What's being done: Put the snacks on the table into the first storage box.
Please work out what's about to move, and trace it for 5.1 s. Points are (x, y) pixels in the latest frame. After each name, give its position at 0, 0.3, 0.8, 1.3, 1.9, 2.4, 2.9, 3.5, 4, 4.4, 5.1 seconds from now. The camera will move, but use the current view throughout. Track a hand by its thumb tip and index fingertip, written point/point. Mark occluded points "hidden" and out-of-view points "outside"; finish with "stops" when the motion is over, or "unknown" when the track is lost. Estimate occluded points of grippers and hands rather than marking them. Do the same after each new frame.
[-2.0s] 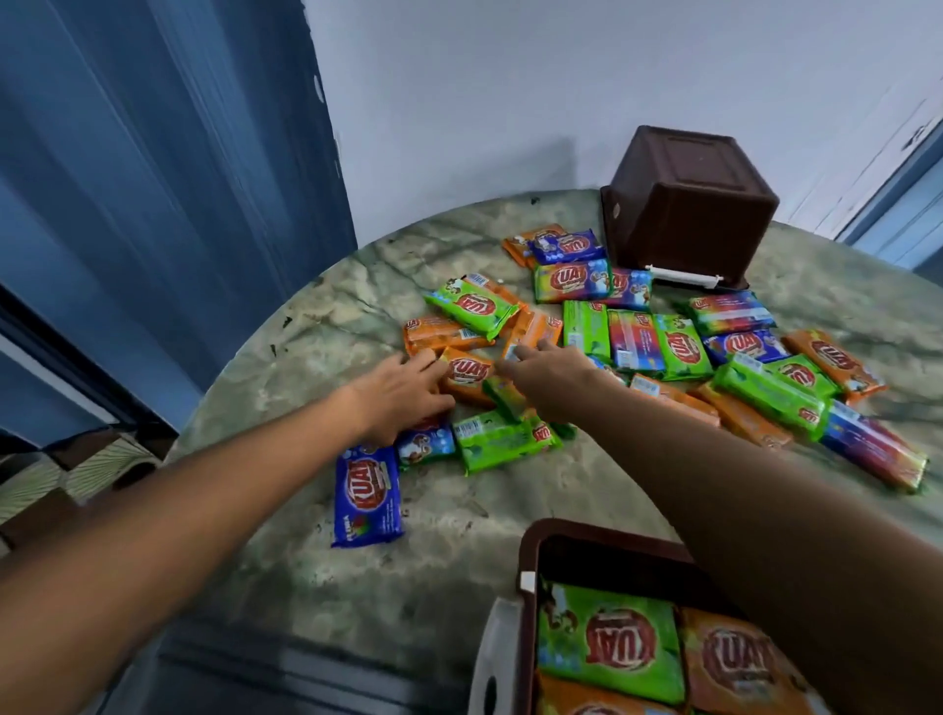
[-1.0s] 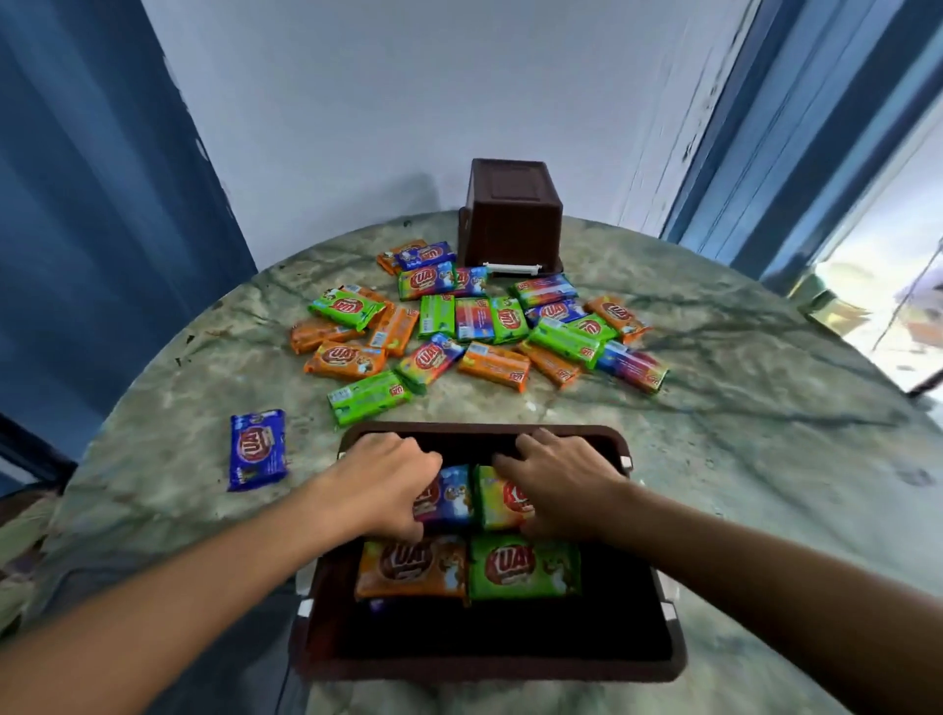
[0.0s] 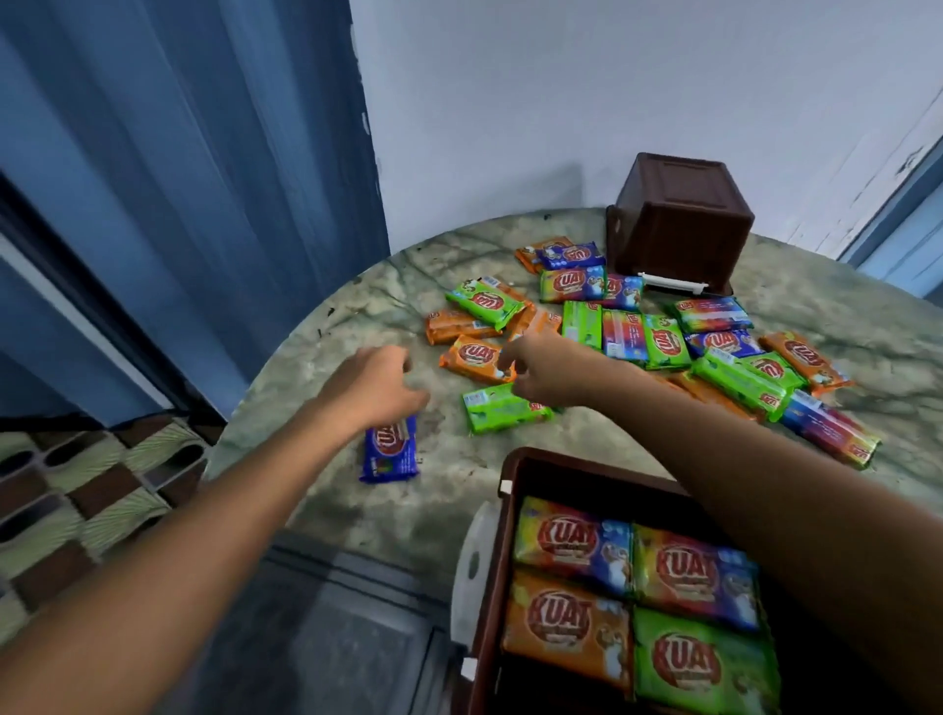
rainbow snack packet: (573, 544) (573, 544) (573, 544) (573, 544) (573, 544) (573, 544) (573, 544) (569, 527) (560, 529) (558, 527) (567, 442)
rainbow snack packet: (695, 576) (695, 576) (695, 576) (695, 576) (695, 576) (695, 576) (695, 576) (693, 564) (683, 570) (680, 566) (671, 465)
blue snack packet: (390, 445) (397, 439) (526, 407) (580, 622) (576, 608) (577, 604) (574, 606) (582, 608) (579, 622) (578, 618) (562, 496)
green snack packet with barcode: (507, 407) (496, 412) (628, 403) (699, 665) (692, 663) (681, 659) (668, 657) (679, 651) (691, 664) (678, 656) (674, 526)
brown storage box with white latches: (678, 619) (678, 619) (678, 619) (678, 619) (678, 619) (678, 619) (678, 619) (678, 619) (678, 619) (678, 619) (665, 647)
left hand: (427, 392)/(408, 373) (427, 444)/(378, 404) (517, 456)/(535, 378) (564, 662)/(620, 581) (584, 685)/(626, 555) (585, 667)/(629, 553) (572, 674)/(625, 554) (619, 677)/(649, 532) (560, 625)/(638, 542) (607, 683)/(622, 532) (600, 493)/(617, 441)
right hand: (516, 383)/(499, 367) (518, 432)/(500, 380) (633, 449)/(639, 376) (714, 678)/(689, 573) (704, 693)/(679, 594) (689, 700)/(677, 592) (673, 654)/(642, 556) outside/(659, 563) (657, 635)/(751, 546) (669, 603)/(764, 553) (805, 531)/(777, 468)

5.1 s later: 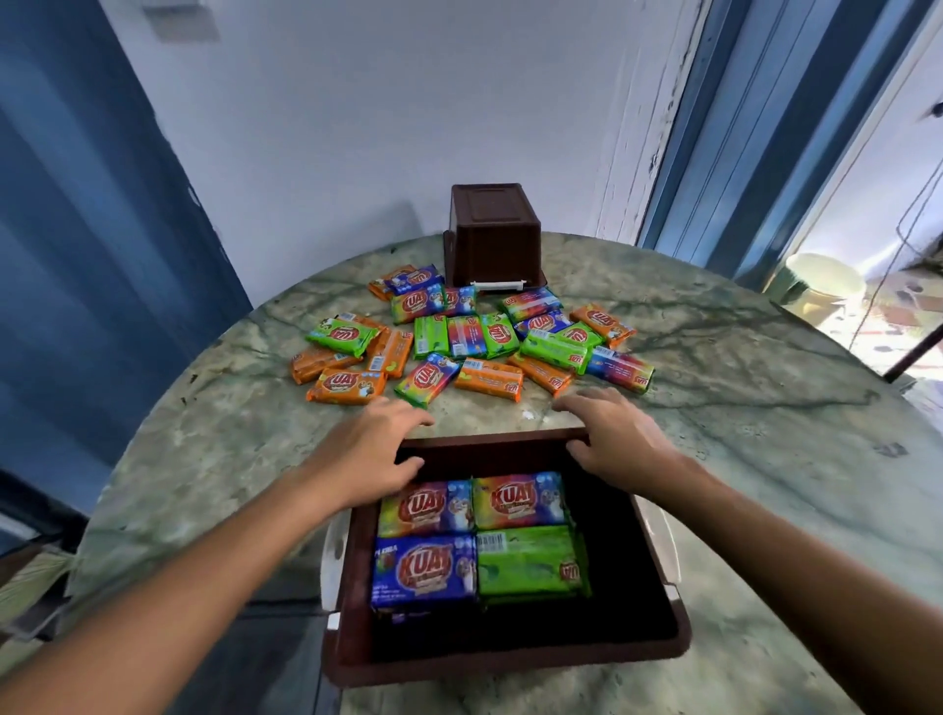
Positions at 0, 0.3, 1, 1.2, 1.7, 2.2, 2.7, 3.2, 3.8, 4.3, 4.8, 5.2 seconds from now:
rainbow snack packet: (427, 379) (427, 379) (427, 379) (427, 379) (441, 371) (432, 305) (427, 423) (432, 423) (422, 418) stops
orange snack packet with barcode: (489, 379) (489, 379) (489, 379) (489, 379) (489, 376) (493, 313) (493, 419) (492, 418) (501, 419) stops
orange snack packet: (348, 385) (348, 385) (348, 385) (348, 385) (348, 385) (348, 385) (348, 385) (348, 385) (347, 384) (345, 394) (379, 378) (423, 465)
green snack packet: (343, 335) (343, 335) (343, 335) (343, 335) (343, 335) (343, 335) (343, 335) (343, 335) (343, 335) (347, 327) (472, 355) (503, 463)
brown storage box with white latches: (501, 557) (503, 544) (487, 469) (482, 457) stops
left hand: (428, 456)/(437, 415) (431, 445)/(443, 431) (444, 374)/(441, 372) (439, 356)/(423, 347) (441, 388)/(428, 365) (433, 340)/(433, 294) (419, 433)/(413, 416) (416, 437)/(411, 424) (328, 384)/(337, 364) (333, 406)/(341, 366) (362, 407)/(376, 360) (418, 488)/(414, 448)
right hand: (571, 439)/(552, 402) (548, 435)/(552, 424) (530, 383)/(525, 375) (480, 335)/(475, 326) (477, 382)/(479, 361) (489, 341)/(493, 295) (497, 422)/(491, 410) (484, 425)/(486, 415) (364, 318)/(359, 316) (358, 333)/(347, 300) (484, 383)/(464, 323) (521, 485)/(489, 442)

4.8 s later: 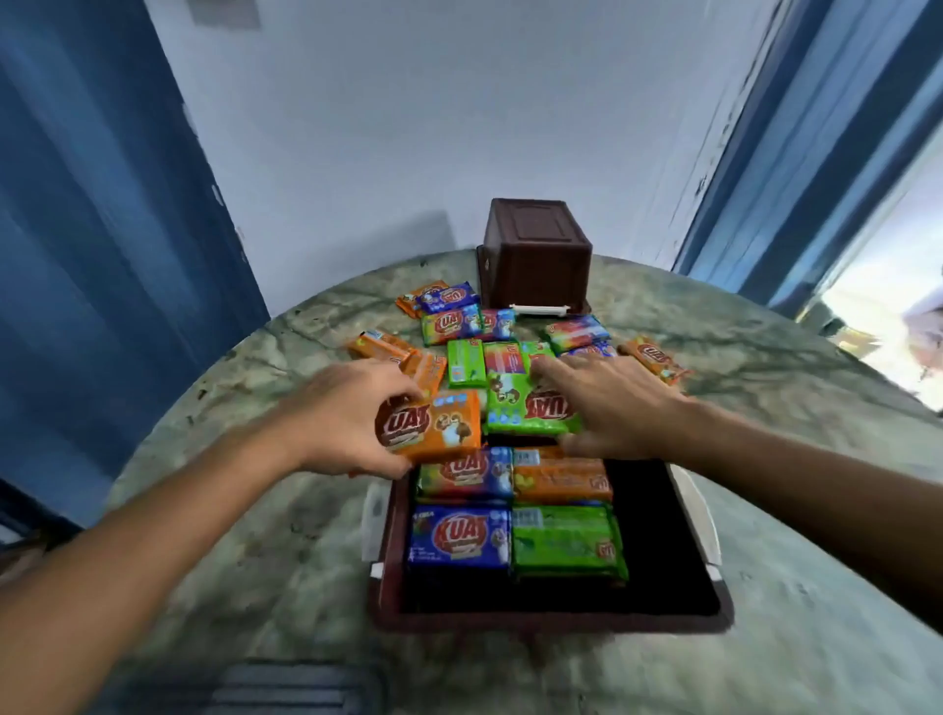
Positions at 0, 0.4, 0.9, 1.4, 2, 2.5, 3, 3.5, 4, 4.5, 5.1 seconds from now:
orange snack packet: (427, 425) (469, 528) (472, 525) (481, 526) (482, 528) (481, 524) (453, 513) (473, 521) (479, 524) (487, 533) (488, 535)
green snack packet: (538, 404) (566, 534) (556, 528) (540, 529) (538, 527) (538, 523) (557, 516) (550, 530) (546, 532) stops
left hand: (413, 467)/(425, 403) (466, 561)/(459, 506) (450, 547)/(488, 472) (495, 573)/(495, 442) (496, 575)/(496, 445) (496, 577)/(495, 445) (478, 556)/(498, 453) (484, 569)/(505, 451) (481, 572)/(502, 450) (485, 578)/(505, 450) (480, 588)/(507, 455)
right hand: (552, 440)/(530, 364) (589, 565)/(548, 505) (579, 561)/(560, 510) (514, 572)/(520, 468) (515, 565)/(515, 458) (516, 565)/(518, 458) (530, 540)/(513, 472) (542, 565)/(512, 470) (543, 573)/(514, 469) (568, 556)/(552, 493) (573, 600)/(544, 483)

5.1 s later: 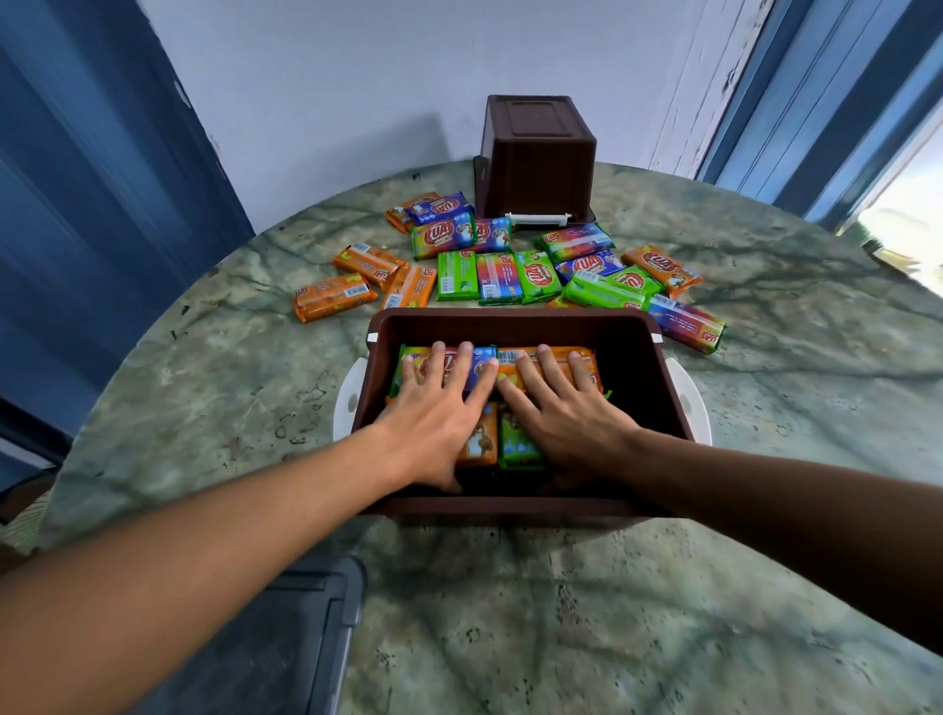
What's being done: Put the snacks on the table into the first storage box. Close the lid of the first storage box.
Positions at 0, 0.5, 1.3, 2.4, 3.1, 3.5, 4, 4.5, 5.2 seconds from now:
orange snack packet: (469, 433) (469, 425) (464, 420) (455, 423) (432, 428) (432, 428) (432, 428) hidden hidden
green snack packet: (528, 438) (530, 433) (532, 424) (544, 423) (546, 434) (546, 434) (546, 434) hidden hidden
gray plastic box lid: (228, 643) (228, 643) (228, 643) (228, 643) outside outside outside (516, 396) (520, 396)
left hand: (461, 485)/(490, 354) (455, 468)/(496, 352) (503, 465)/(471, 344) (469, 478)/(473, 346) (61, 611)/(46, 646) (22, 614)/outside outside (363, 373)/(355, 359) (382, 385)/(340, 365)
right hand: (557, 498)/(531, 386) (549, 470)/(500, 377) (500, 426)/(521, 361) (558, 398)/(591, 387) (325, 589)/(307, 609) (331, 664)/(305, 691) (222, 565)/(211, 584) (670, 380)/(675, 395) (658, 383)/(688, 372)

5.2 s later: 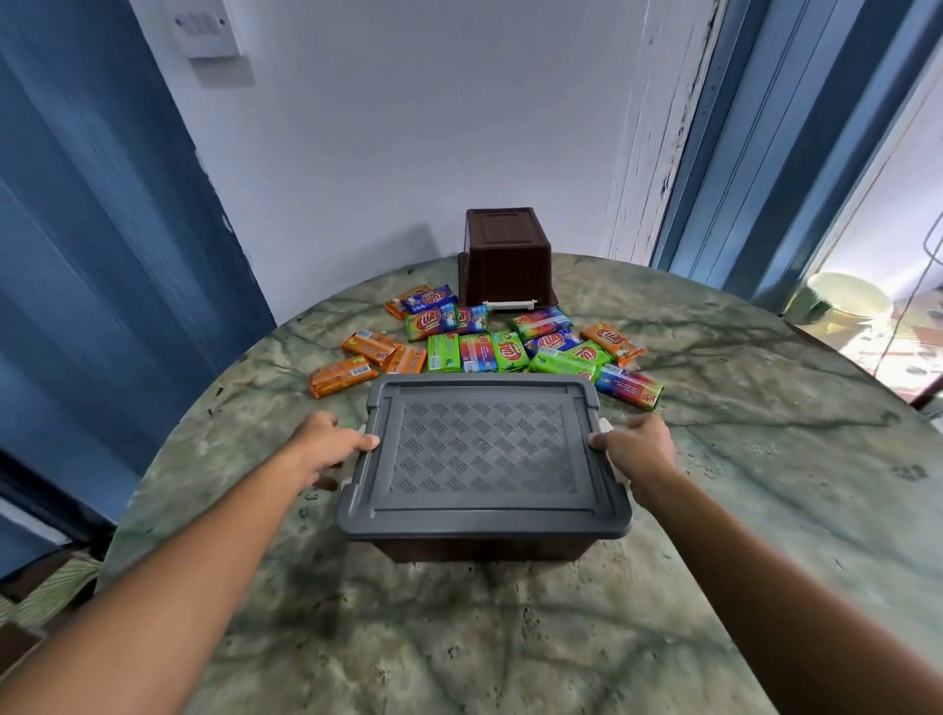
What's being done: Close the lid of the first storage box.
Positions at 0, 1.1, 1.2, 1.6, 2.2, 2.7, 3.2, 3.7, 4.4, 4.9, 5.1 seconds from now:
brown storage box with white latches: (485, 513) (480, 510) (470, 510) (435, 535) (431, 541) (447, 512) stops
gray plastic box lid: (483, 451) (476, 452) (463, 450) (422, 476) stops
left hand: (379, 447)/(347, 432) (356, 421)/(367, 477) (338, 429)/(352, 482) (294, 465)/(304, 515) (286, 467)/(295, 535) (367, 453)/(358, 416) (666, 492)/(629, 439) (734, 422)/(700, 377) (849, 326)/(799, 298) (750, 290)/(709, 272) (711, 279)/(675, 264)
right hand: (588, 437)/(612, 428) (582, 401)/(594, 428) (563, 395)/(580, 422) (523, 405)/(536, 431) (528, 412)/(537, 442) (555, 446)/(535, 388) (822, 428)/(761, 365) (817, 377)/(768, 334) (838, 276)/(799, 254) (749, 245)/(717, 230) (704, 234)/(673, 222)

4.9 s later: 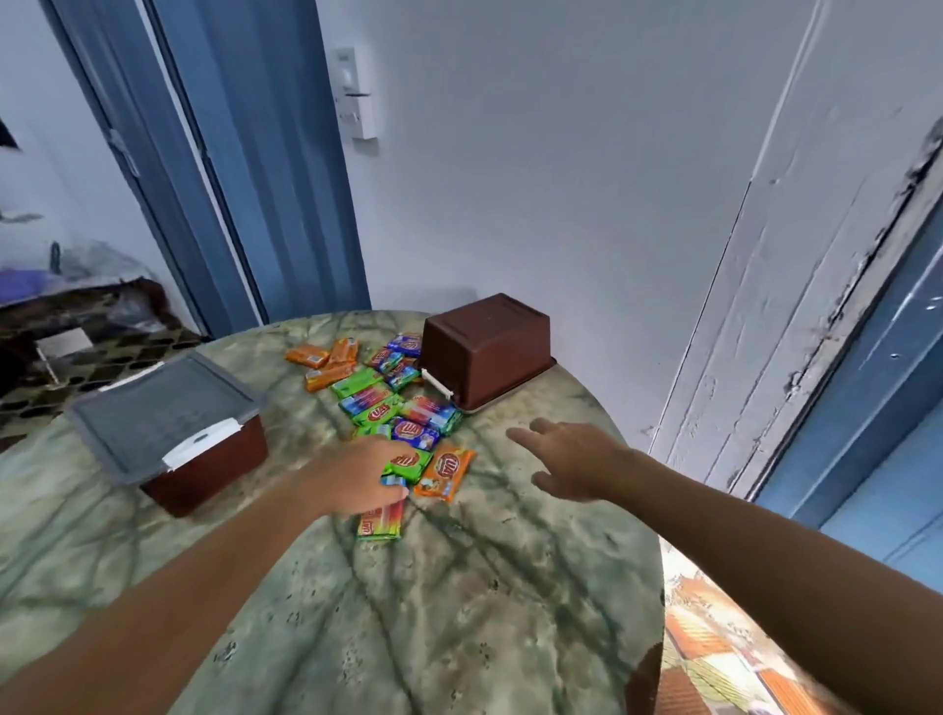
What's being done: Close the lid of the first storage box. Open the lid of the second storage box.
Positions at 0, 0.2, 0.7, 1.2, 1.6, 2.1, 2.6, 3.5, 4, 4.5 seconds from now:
brown storage box with white latches: (488, 349) (488, 349) (488, 349) (490, 341) (427, 443) (288, 669) (298, 708) stops
gray plastic box lid: hidden hidden hidden hidden (472, 331) (236, 609) (215, 695) (207, 692) outside outside
left hand: (410, 489)/(421, 444) (442, 460)/(450, 424) (474, 391)/(463, 379) (480, 369)/(464, 371) (390, 343)/(384, 332) outside outside outside outside outside
right hand: (530, 466)/(505, 420) (542, 426)/(521, 391) (550, 337)/(549, 327) (545, 336)/(538, 332) (502, 280)/(503, 285) (300, 486)/(324, 487) (290, 573)/(315, 548) (314, 563)/(327, 569) (104, 515)/(103, 526) (128, 602)/(134, 609)

